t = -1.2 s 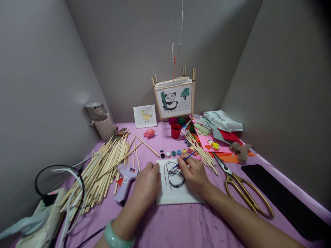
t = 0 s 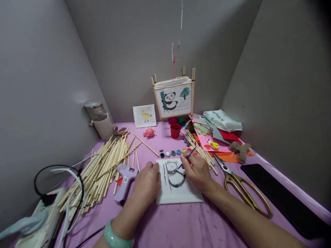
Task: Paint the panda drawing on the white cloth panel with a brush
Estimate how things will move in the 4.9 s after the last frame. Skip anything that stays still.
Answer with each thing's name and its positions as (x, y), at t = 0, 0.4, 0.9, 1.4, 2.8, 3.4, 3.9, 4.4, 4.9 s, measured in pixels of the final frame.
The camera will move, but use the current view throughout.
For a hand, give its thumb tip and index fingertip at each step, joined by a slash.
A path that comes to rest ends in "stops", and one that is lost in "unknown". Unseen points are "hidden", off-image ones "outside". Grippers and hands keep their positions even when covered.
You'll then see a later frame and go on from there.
thin blue paintbrush: (186, 160) (187, 159) (187, 153) (173, 146) (189, 157) (188, 157) (188, 158) (186, 159) (185, 160)
right hand: (183, 156)/(183, 166) (182, 157)/(183, 166) (182, 150)/(181, 155) (170, 145)/(169, 149) (184, 154)/(185, 161) (184, 154)/(185, 162) (183, 156)/(184, 166) (182, 157)/(183, 165) (182, 157)/(181, 164)

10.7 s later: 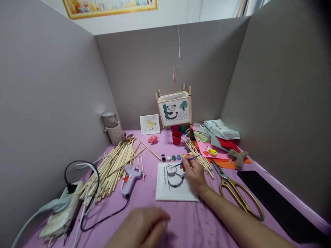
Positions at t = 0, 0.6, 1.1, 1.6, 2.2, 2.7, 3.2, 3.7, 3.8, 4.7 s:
thin blue paintbrush: (187, 161) (175, 150) (173, 152) (186, 160) (186, 160) (186, 160) (185, 160) (183, 161) (183, 162) (186, 160)
right hand: (183, 158)/(182, 163) (172, 148)/(171, 153) (171, 151)/(170, 155) (184, 155)/(183, 161) (182, 156)/(183, 163) (182, 157)/(182, 164) (181, 157)/(181, 164) (180, 157)/(180, 164) (179, 158)/(180, 164) (181, 157)/(182, 165)

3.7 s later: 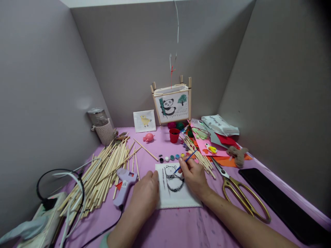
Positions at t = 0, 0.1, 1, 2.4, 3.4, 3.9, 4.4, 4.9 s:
thin blue paintbrush: (184, 163) (184, 163) (187, 161) (182, 165) (183, 164) (183, 164) (184, 164) (173, 154)
right hand: (180, 159)/(181, 166) (180, 159)/(180, 166) (182, 159)/(183, 168) (178, 163)/(179, 172) (179, 162)/(180, 172) (178, 163)/(179, 173) (181, 161)/(180, 170) (172, 153)/(169, 158)

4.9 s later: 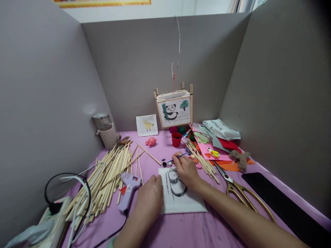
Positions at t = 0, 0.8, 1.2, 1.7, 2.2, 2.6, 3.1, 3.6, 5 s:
thin blue paintbrush: (177, 158) (191, 169) (192, 168) (190, 171) (189, 172) (190, 170) (191, 169) (187, 172) (187, 171)
right hand: (175, 157)/(172, 162) (187, 167)/(185, 170) (189, 166)/(186, 170) (188, 168)/(187, 176) (186, 170)/(185, 178) (186, 168)/(185, 176) (187, 167)/(185, 174) (184, 170)/(183, 178) (184, 170)/(182, 178)

